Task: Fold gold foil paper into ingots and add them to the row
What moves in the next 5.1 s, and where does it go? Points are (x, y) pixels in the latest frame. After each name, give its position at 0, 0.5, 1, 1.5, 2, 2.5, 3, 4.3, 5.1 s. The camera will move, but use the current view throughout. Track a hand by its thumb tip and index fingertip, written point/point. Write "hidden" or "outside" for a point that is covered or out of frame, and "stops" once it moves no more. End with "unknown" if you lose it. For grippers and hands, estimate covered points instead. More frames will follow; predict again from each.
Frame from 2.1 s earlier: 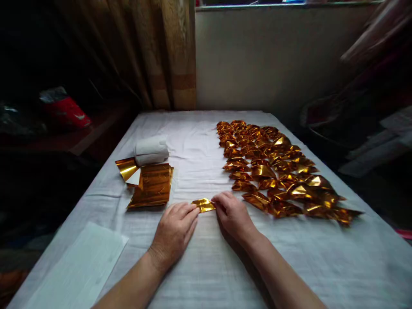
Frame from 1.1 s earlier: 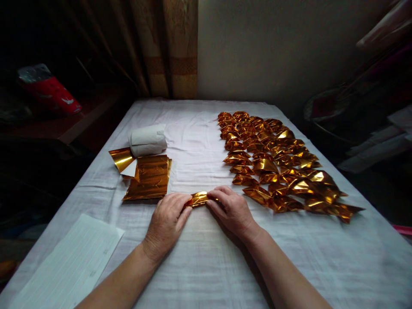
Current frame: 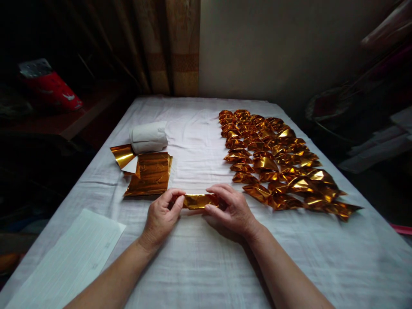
gold foil paper ingot: (199, 202) (194, 198) (201, 194) (203, 185) (202, 186) (202, 189) (202, 188) (202, 188) (204, 191)
left hand: (182, 196)/(184, 196) (184, 197)/(180, 180) (190, 204)/(191, 184) (199, 216)/(204, 201) (198, 214)/(204, 198) (198, 214)/(203, 202) (198, 215)/(204, 206) (198, 216)/(204, 209) (197, 215)/(200, 212)
right hand: (207, 205)/(206, 193) (206, 203)/(204, 197) (213, 195)/(207, 187) (212, 193)/(207, 195) (210, 205)/(202, 202) (212, 205)/(205, 205) (207, 202)/(207, 205) (209, 198)/(209, 199) (217, 192)/(214, 179)

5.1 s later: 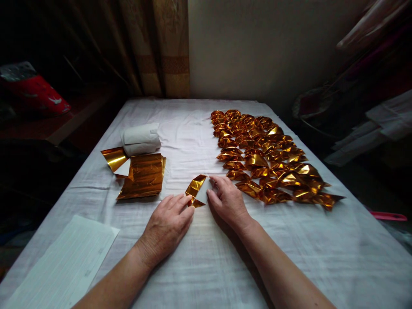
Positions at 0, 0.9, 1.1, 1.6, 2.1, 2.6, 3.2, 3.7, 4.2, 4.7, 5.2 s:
gold foil paper ingot: (198, 190) (193, 195) (193, 196) (194, 195) (190, 196) (189, 195) (188, 195) stops
left hand: (192, 214)/(195, 211) (191, 214)/(193, 193) (192, 214)/(193, 197) (185, 208)/(192, 199) (191, 217)/(199, 210) (191, 218)/(200, 210) (191, 218)/(197, 214) (168, 203)/(176, 202) (172, 205)/(175, 202) (179, 209)/(178, 202) (182, 212)/(178, 201)
right hand: (211, 190)/(208, 178) (205, 205)/(198, 198) (210, 207)/(198, 203) (207, 205)/(203, 205) (203, 207)/(200, 208) (202, 203)/(204, 200) (202, 203)/(202, 202) (199, 205)/(197, 203) (203, 199)/(201, 203) (197, 214)/(196, 205) (195, 211)/(195, 204)

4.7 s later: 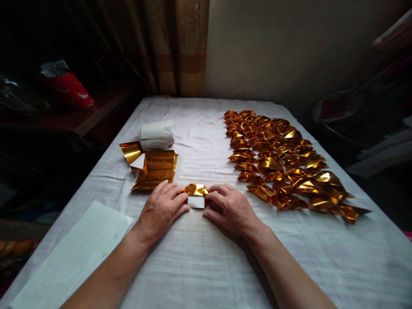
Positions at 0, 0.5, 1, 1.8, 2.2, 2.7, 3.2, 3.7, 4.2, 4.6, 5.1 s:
left hand: (188, 205)/(188, 198) (191, 208)/(189, 197) (184, 202)/(188, 195) (184, 198)/(185, 195) (184, 200)/(184, 200) (184, 193)/(183, 192) (188, 200)/(197, 193) (186, 201)/(196, 192) (189, 203)/(196, 193) (200, 207)/(202, 194) (190, 210)/(187, 193)
right hand: (206, 212)/(206, 203) (204, 208)/(205, 201) (208, 203)/(204, 201) (211, 199)/(206, 199) (210, 197)/(207, 198) (211, 190)/(211, 192) (214, 190)/(211, 191) (193, 212)/(193, 188) (199, 211)/(204, 187) stops

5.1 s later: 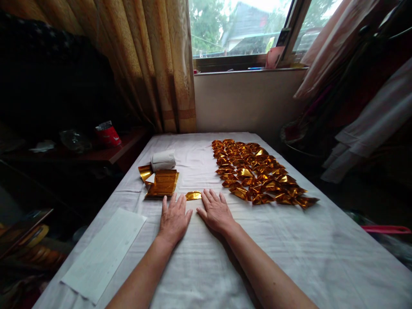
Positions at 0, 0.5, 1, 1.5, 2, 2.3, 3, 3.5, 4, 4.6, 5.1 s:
gold foil paper ingot: (194, 196) (194, 196) (194, 196) (195, 196) (194, 195) (194, 193) (194, 177) stops
left hand: (189, 208)/(187, 197) (188, 205)/(188, 198) (186, 199)/(187, 201) (186, 198)/(186, 200) (186, 196)/(186, 198) (186, 191)/(184, 193) (185, 178)/(186, 179) (185, 178)/(185, 182) stops
right hand: (197, 207)/(200, 193) (199, 207)/(204, 193) (197, 210)/(199, 195) (203, 200)/(202, 195) (202, 197)/(202, 196) (203, 190)/(202, 191) (202, 176)/(199, 175) (202, 175)/(199, 176) stops

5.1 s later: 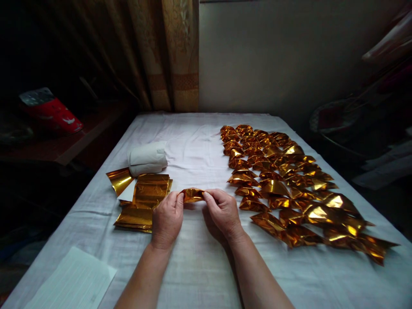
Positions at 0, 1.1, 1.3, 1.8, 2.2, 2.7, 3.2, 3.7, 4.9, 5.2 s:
gold foil paper ingot: (193, 196) (193, 195) (199, 172) (209, 130) (210, 131) (205, 132) (208, 130) (212, 129) stops
left hand: (180, 194)/(181, 201) (181, 193)/(180, 187) (179, 192)/(177, 184) (178, 193)/(182, 190) (178, 193)/(184, 193) (179, 194)/(184, 193) (179, 195)/(184, 194) (179, 195)/(185, 194) (176, 194)/(182, 192) (174, 193)/(179, 190)
right hand: (206, 193)/(200, 197) (206, 191)/(204, 193) (211, 172)/(211, 174) (220, 126)/(222, 129) (219, 127)/(219, 129) (210, 135)/(208, 137) (207, 137)/(208, 137) (196, 135)/(192, 133) (187, 175)/(178, 173) (199, 208)/(191, 205)

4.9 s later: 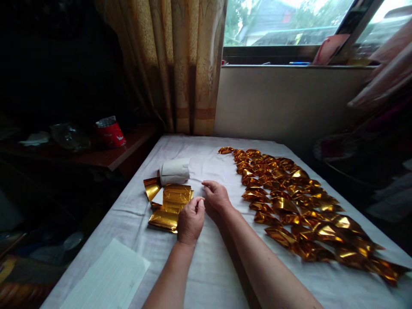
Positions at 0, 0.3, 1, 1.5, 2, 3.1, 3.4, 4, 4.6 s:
gold foil sheet with white back: hidden hidden (175, 203) (176, 200) (180, 202) (214, 206) (212, 210) (215, 208) (213, 218)
left hand: (201, 201)/(205, 200) (199, 200)/(202, 198) (187, 215)/(179, 203) (184, 213)/(181, 213) (180, 205)/(180, 211) (210, 210)/(210, 191) (223, 241)/(222, 215) (212, 224)/(219, 221) (208, 210)/(210, 195)
right hand: (206, 187)/(199, 185) (219, 216)/(211, 213) (226, 219)/(218, 218) (225, 220)/(218, 218) (225, 220)/(218, 218) (233, 210)/(226, 208) (230, 213)/(226, 203) (232, 221)/(226, 219) (228, 210)/(224, 213)

